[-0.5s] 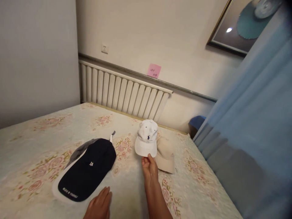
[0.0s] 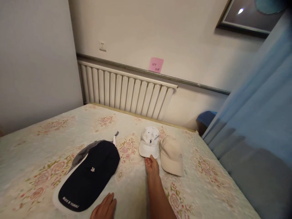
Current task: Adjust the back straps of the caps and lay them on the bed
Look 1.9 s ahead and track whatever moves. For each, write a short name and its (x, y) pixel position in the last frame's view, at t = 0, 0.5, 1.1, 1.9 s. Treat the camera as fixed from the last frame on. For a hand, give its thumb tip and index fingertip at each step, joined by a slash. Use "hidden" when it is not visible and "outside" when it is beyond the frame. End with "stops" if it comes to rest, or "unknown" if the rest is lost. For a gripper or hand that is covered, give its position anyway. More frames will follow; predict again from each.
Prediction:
right hand: (150, 154)/(152, 156) (150, 158)/(152, 159) (150, 161)/(151, 162) (150, 162)/(151, 164)

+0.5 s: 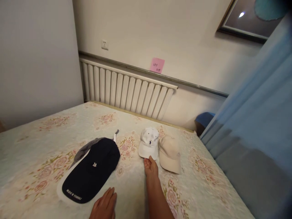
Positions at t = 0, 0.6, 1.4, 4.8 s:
right hand: (149, 156)/(151, 157) (149, 159)/(150, 160) (150, 159)/(150, 161) outside

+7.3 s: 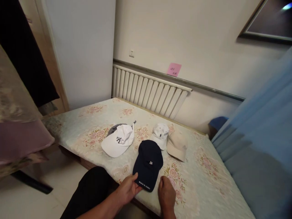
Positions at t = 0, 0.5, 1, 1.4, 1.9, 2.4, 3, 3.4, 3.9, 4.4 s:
navy baseball cap: (149, 163) (150, 165) (150, 165) (149, 165) (147, 163) (146, 162) (159, 165) (163, 166) (162, 166) (163, 170)
left hand: (139, 172)/(141, 172) (134, 171)/(132, 173) (141, 153)/(141, 156) (145, 153)/(149, 154) (143, 149)/(147, 148) (143, 149)/(147, 148) (142, 148)/(145, 147) (143, 150)/(145, 149) (145, 153)/(147, 153) (148, 159)/(151, 163)

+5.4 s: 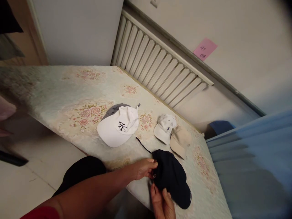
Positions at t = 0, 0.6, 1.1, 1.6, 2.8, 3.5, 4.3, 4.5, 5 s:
navy baseball cap: (171, 175) (171, 177) (172, 177) (173, 177) (174, 166) (174, 175) (195, 218) outside outside
left hand: (160, 165)/(157, 166) (149, 153)/(151, 154) (157, 160)/(154, 160) (158, 160)/(156, 164) (155, 153)/(156, 149) (163, 162)/(160, 156) (222, 171)/(206, 176) (259, 218)/(226, 214) outside
right hand: (166, 187)/(166, 181) (168, 189)/(170, 186) (170, 186)/(168, 178) (171, 185)/(169, 175) (184, 191)/(183, 188) (180, 202)/(179, 194) unknown

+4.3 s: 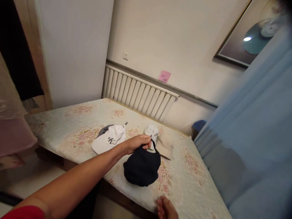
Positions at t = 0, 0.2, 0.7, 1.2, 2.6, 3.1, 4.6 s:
navy baseball cap: (142, 166) (138, 171) (137, 198) (140, 199) (141, 197) (140, 205) (133, 206)
left hand: (152, 139)/(150, 147) (156, 149)/(151, 156) (159, 163)/(151, 170) (156, 164)/(148, 169) (150, 169)/(150, 161) (151, 177)/(154, 169) (145, 161)/(146, 164)

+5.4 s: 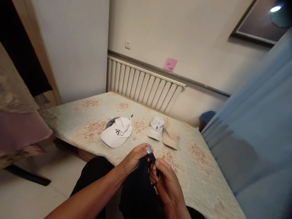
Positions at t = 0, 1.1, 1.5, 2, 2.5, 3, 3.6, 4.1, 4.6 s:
navy baseball cap: (140, 192) (140, 193) (143, 196) (147, 195) (147, 194) (148, 197) (152, 195) (151, 197) (153, 199)
left hand: (150, 148)/(151, 152) (152, 154)/(154, 156) (155, 161)/(154, 159) (156, 157)/(155, 156) (159, 158)/(156, 157) (155, 159)/(156, 160) (154, 159)/(154, 158) (153, 165)/(152, 164) (153, 168)/(151, 167)
right hand: (156, 160)/(156, 170) (156, 158)/(154, 168) (155, 160)/(155, 168) (158, 160)/(158, 169) (159, 162)/(158, 159) (155, 165)/(156, 161) (160, 166)/(160, 162) (161, 172)/(160, 168) (164, 173)/(164, 169)

